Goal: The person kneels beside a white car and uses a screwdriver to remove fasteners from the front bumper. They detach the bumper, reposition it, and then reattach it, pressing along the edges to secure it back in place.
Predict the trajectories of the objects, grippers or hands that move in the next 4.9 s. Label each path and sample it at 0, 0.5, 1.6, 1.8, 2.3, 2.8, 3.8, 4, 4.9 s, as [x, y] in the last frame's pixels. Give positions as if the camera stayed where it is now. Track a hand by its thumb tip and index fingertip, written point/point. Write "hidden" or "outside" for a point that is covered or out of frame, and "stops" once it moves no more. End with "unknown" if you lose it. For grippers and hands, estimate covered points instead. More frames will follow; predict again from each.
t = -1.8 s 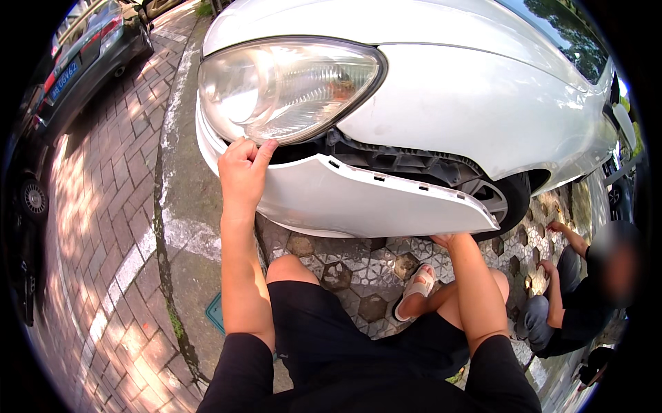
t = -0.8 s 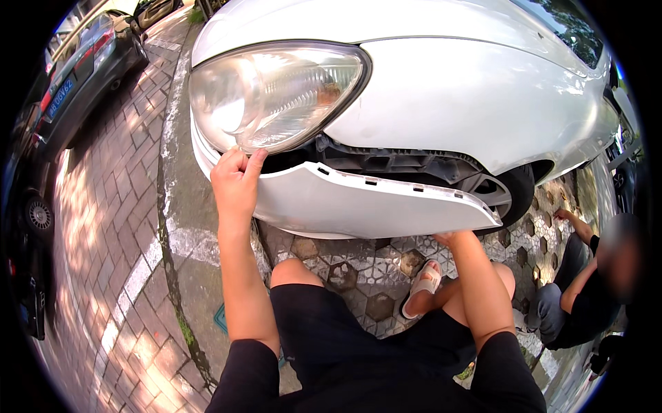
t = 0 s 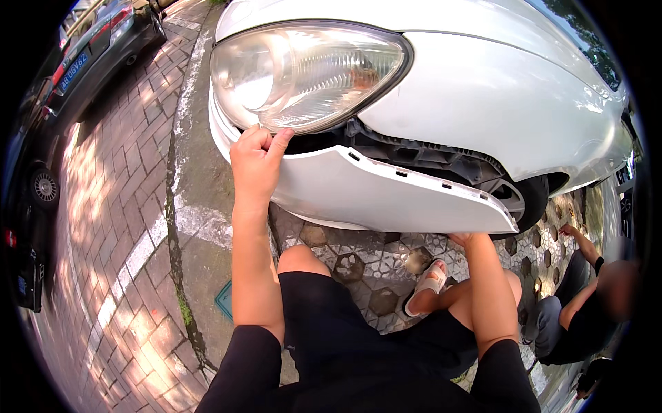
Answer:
white front bumper: [364, 198] [361, 200] [364, 214] [365, 214] [365, 213] [363, 215] [388, 204] [386, 204] [383, 201]
left hand: [289, 132]/[266, 154] [289, 132]/[264, 155] [269, 139]/[249, 163] [270, 139]/[249, 163] [268, 137]/[251, 160] [262, 138]/[248, 161] [267, 128]/[251, 152] stops
right hand: [441, 207]/[434, 201] [448, 210]/[440, 204] [411, 227]/[403, 230] [409, 224]/[403, 229] [414, 223]/[402, 223] [407, 226]/[395, 227] [485, 182]/[458, 171] [481, 180]/[454, 174] [479, 174]/[463, 182]

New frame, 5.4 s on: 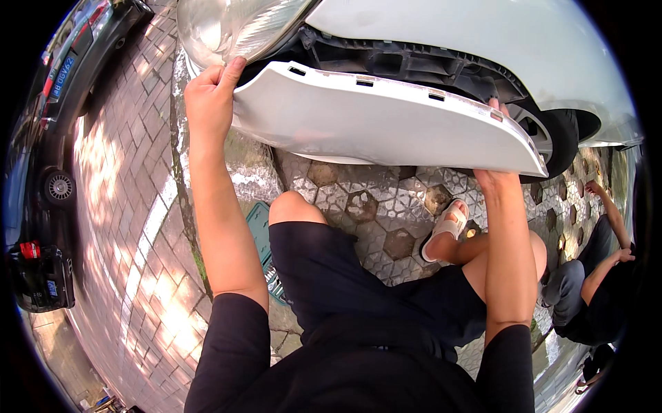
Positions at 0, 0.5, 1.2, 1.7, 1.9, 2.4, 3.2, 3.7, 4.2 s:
left hand: [240, 59]/[223, 93] [235, 56]/[236, 71] [241, 56]/[230, 89] [288, 32]/outside [302, 30]/outside [305, 27]/outside [303, 39]/outside [304, 43]/outside [296, 45]/outside
right hand: [495, 107]/[494, 115] [489, 137]/[478, 124] [495, 138]/[475, 126] [491, 148]/[472, 136] [493, 138]/[471, 128] [497, 134]/[472, 122] [477, 140]/[463, 130] [470, 138]/[453, 125] [468, 134]/[451, 125]

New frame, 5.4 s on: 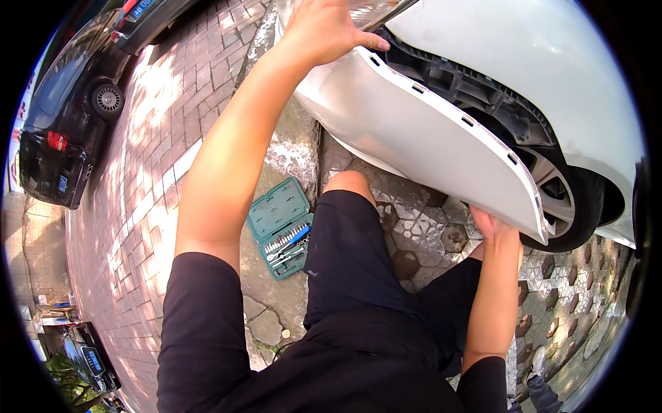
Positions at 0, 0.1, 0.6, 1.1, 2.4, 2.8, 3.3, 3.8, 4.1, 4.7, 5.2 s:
white front bumper: [409, 139] [413, 138] [414, 137] [417, 137] [420, 136] [416, 137] [407, 138] [419, 135] [423, 136] [445, 147] [448, 152]
left hand: [380, 41]/outside [380, 35]/outside [364, 40]/[347, 69] [364, 47]/[355, 70] [368, 47]/[361, 67] [372, 46]/[357, 69] [379, 38]/outside [379, 45]/outside [370, 42]/outside [373, 39]/outside [391, 51]/outside
right hand: [481, 176]/[480, 163] [480, 176]/[481, 163] [493, 172]/[483, 159] [491, 170]/[482, 156] [476, 176]/[484, 155] [474, 177]/[482, 160] [495, 164]/[487, 160] [489, 157]/[482, 158] [488, 162]/[482, 160] [492, 164]/[484, 156] [467, 152]/[456, 154]

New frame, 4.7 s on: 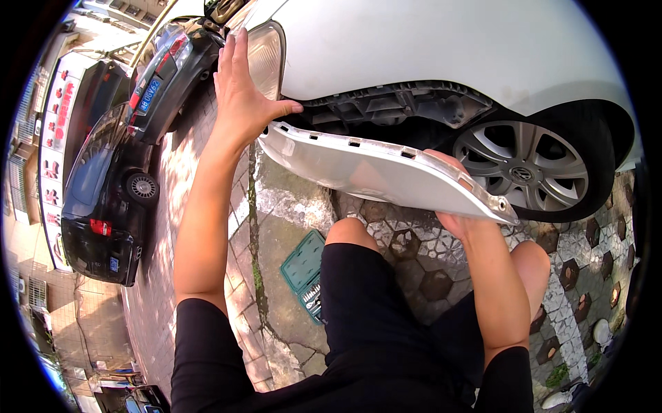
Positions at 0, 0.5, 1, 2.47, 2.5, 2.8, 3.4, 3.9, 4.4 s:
white front bumper: [367, 173] [380, 174] [366, 174] [364, 183] [363, 183] [369, 182] [385, 164] [392, 164] [381, 157]
left hand: [291, 104]/[241, 32] [308, 107]/[277, 24] [270, 113]/[242, 53] [259, 121]/[242, 53] [260, 121]/[242, 53] [262, 118]/[243, 53] [268, 92]/[250, 34] [253, 123]/[261, 119] [260, 120]/[274, 109]
right hand: [426, 166]/[416, 162] [403, 165]/[394, 172] [402, 168]/[390, 175] [405, 175]/[393, 181] [406, 175]/[394, 181] [409, 173]/[395, 178] [432, 153]/[413, 156] [468, 164]/[443, 143] [480, 144]/[456, 137]

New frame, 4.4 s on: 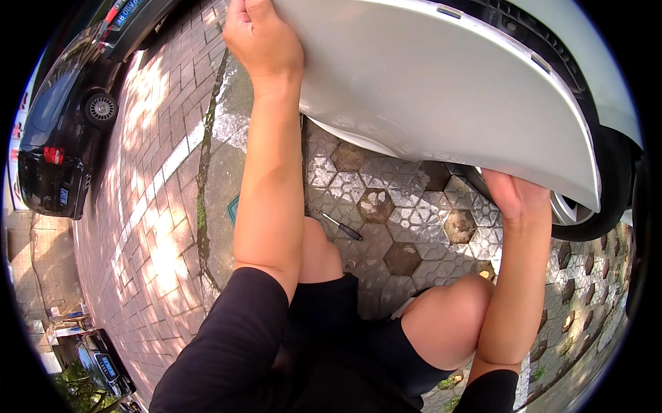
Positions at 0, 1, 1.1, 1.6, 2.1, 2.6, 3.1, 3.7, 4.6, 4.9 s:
white front bumper: [424, 88] [396, 81] [392, 80] [399, 78] [396, 84] [388, 85] [396, 92] [400, 102] [343, 138] [337, 138]
left hand: outside outside/[284, 14] outside/[284, 13] outside/[286, 11] outside/[285, 12] outside/[283, 17] outside/[279, 23] [224, 7]/[266, 36] [194, 18]/[244, 38] [192, 23]/[240, 42]
right hand: [540, 127]/[512, 105] [529, 128]/[507, 109] [531, 129]/[508, 108] [534, 130]/[511, 107] [537, 131]/[512, 110] [527, 135]/[502, 113] [512, 153]/[492, 133] [490, 137]/[444, 126] [485, 164]/[444, 136] [494, 162]/[439, 132]

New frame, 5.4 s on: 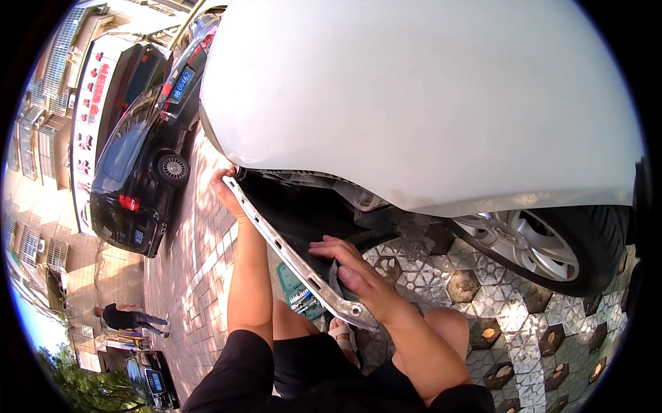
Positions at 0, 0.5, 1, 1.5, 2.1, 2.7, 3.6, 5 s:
white front bumper: [279, 248] [264, 257] [269, 250] [304, 233] [314, 218] [331, 192] [346, 194] [263, 170]
left hand: [207, 181]/[228, 172] [207, 175]/[232, 180] [212, 163]/[233, 175] [223, 166]/[246, 173] [238, 165]/[252, 165] [286, 187]/[301, 175] [271, 184]/[285, 163] [264, 188]/[282, 178]
right hand: [339, 272]/[317, 252] [329, 289]/[308, 263] [334, 282]/[313, 258] [346, 277]/[320, 253] [386, 261]/[371, 236] [414, 232]/[387, 203] [369, 244]/[396, 212] [376, 228]/[370, 200]

